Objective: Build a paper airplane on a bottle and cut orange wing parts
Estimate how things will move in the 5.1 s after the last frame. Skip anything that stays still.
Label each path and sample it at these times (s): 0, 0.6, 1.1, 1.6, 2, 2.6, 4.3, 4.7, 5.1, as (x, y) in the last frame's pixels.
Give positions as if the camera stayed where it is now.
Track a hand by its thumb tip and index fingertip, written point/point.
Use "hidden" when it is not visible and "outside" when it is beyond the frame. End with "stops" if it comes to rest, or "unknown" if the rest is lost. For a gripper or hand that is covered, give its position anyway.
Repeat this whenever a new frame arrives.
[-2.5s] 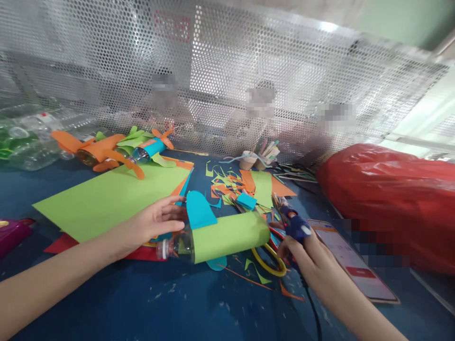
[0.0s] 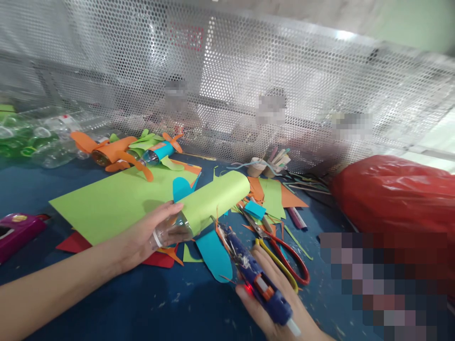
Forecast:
dark blue hot glue gun: (256, 278) (238, 290) (248, 283) (249, 282) (254, 247) hidden (253, 271) stops
blue paper wing: (214, 256) (214, 256) (214, 256) (214, 256) (214, 256) (216, 257) (203, 237) (204, 232) (204, 231)
left hand: (185, 204)/(190, 206) (186, 209)/(186, 212) (186, 208)/(194, 210) (186, 207)/(192, 209) (178, 196)/(186, 197) (188, 209)/(192, 201) (184, 206)/(190, 207) unknown
right hand: (235, 284)/(235, 250) (226, 303)/(225, 288) (235, 286)/(235, 283) (241, 286)/(241, 286) (266, 263)/(260, 248) (219, 237)/(208, 233) (215, 221)/(209, 225) (214, 218)/(209, 221) (213, 214)/(210, 217)

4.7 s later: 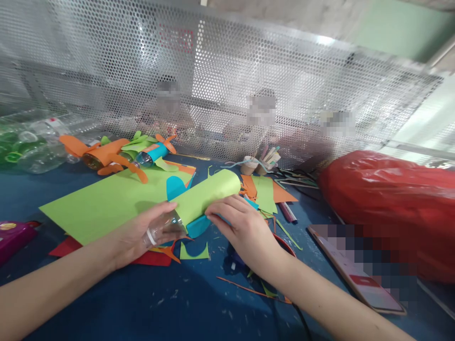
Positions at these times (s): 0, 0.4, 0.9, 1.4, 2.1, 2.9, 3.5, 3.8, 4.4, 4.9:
plastic bottle wrapped in green paper: (200, 202) (199, 200) (204, 197) (209, 204) (206, 202) (205, 202) (200, 212) (202, 192) (188, 239) (193, 248)
blue paper wing: (198, 226) (199, 226) (200, 224) (207, 237) (222, 238) (222, 235) (191, 242) (181, 208) (153, 210) (156, 230)
right hand: (208, 215)/(204, 218) (208, 211)/(205, 214) (206, 216)/(213, 217) (207, 230)/(203, 208) (208, 224)/(212, 223) (209, 222)/(213, 224) (238, 189)/(226, 187) (236, 196)/(228, 186) (218, 215)/(191, 242) (210, 224)/(203, 213)

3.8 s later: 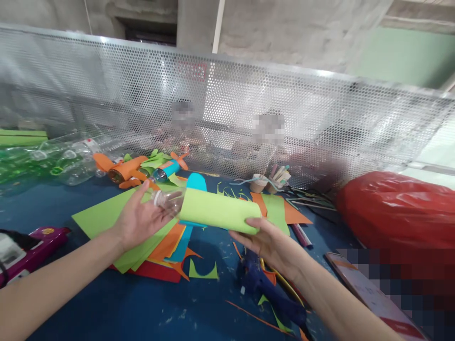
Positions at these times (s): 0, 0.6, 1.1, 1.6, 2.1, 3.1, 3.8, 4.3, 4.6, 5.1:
plastic bottle wrapped in green paper: (212, 209) (198, 255) (202, 265) (207, 267) (212, 266) (200, 255) (200, 240) (208, 226) (205, 224) (212, 227)
dark blue hot glue gun: (260, 282) (260, 282) (260, 282) (260, 282) (260, 282) (260, 282) (260, 282) (260, 282) (257, 267) (272, 268)
blue paper wing: (193, 224) (170, 224) (170, 243) (165, 245) (168, 240) (177, 218) (174, 212) (191, 199) (190, 200) (196, 207)
left hand: (155, 183)/(182, 193) (179, 212)/(194, 212) (187, 232)/(194, 223) (189, 229)/(189, 227) (186, 221)/(186, 223) (202, 234)/(209, 240) (196, 225)/(201, 225) (205, 248)/(211, 234) (202, 241)/(208, 228) (212, 234)/(212, 223)
right hand: (243, 215)/(236, 204) (226, 233)/(201, 258) (219, 242)/(212, 230) (216, 244)/(211, 230) (219, 238)/(211, 237) (225, 233)/(222, 223) (201, 280)/(194, 262) (207, 276)/(203, 243) (253, 277)/(255, 262) (280, 290)/(285, 277)

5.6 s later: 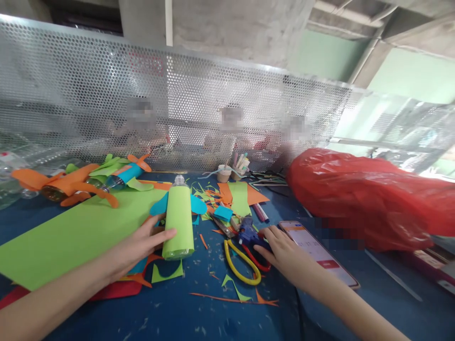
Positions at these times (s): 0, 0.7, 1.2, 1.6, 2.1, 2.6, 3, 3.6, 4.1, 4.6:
plastic bottle wrapped in green paper: (178, 218) (180, 226) (178, 225) (180, 224) (180, 224) (180, 226) (181, 224) (181, 226) (183, 230) (183, 186)
blue paper wing: (159, 206) (167, 203) (155, 215) (157, 213) (157, 212) (153, 215) (154, 213) (155, 215) hidden hidden
left hand: (179, 225)/(175, 214) (177, 230)/(177, 216) (169, 261)/(184, 238) (169, 261)/(186, 235) (168, 259)/(183, 237) (169, 270)/(189, 252) (167, 274)/(187, 258) (155, 260)/(179, 248) (163, 232)/(194, 225) (183, 197)/(196, 186)
right hand: (257, 245)/(257, 238) (200, 275)/(203, 272) (207, 283)/(191, 254) (202, 290)/(185, 259) (207, 285)/(189, 251) (205, 290)/(188, 251) (205, 286)/(190, 254) (205, 284)/(188, 258) (205, 282)/(196, 246) (209, 281)/(203, 263)

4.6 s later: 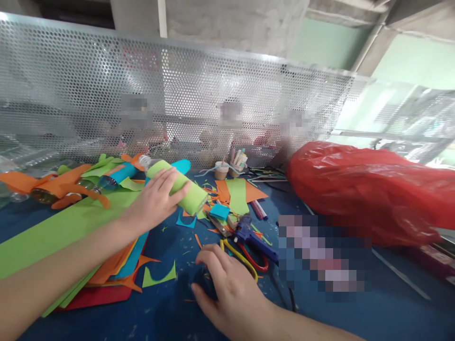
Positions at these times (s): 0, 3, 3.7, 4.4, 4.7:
plastic bottle wrapped in green paper: (175, 185) (168, 192) stops
orange paper sheet: (247, 191) hidden (192, 261) (179, 263) (176, 260)
right hand: (202, 283)/(195, 266) (194, 300)/(188, 275) (206, 255)/(219, 232) (199, 285)/(188, 261) (195, 283)/(193, 258)

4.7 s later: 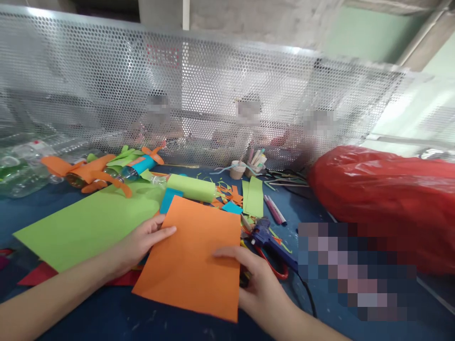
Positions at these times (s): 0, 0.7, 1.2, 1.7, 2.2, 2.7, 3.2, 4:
orange paper sheet: (196, 256) (197, 263) (190, 267) (192, 275) (193, 276) (193, 274) stops
left hand: (179, 227)/(185, 222) (187, 326)/(197, 251) (172, 314)/(187, 323) (167, 312)/(178, 298) (157, 308)/(182, 310) (150, 308)/(179, 306) unknown
right hand: (214, 281)/(213, 256) (215, 295)/(201, 270) (212, 294)/(215, 292) (226, 297)/(219, 295) (229, 284)/(226, 275) (229, 284)/(230, 287) (227, 282)/(231, 291) (228, 278)/(225, 286)

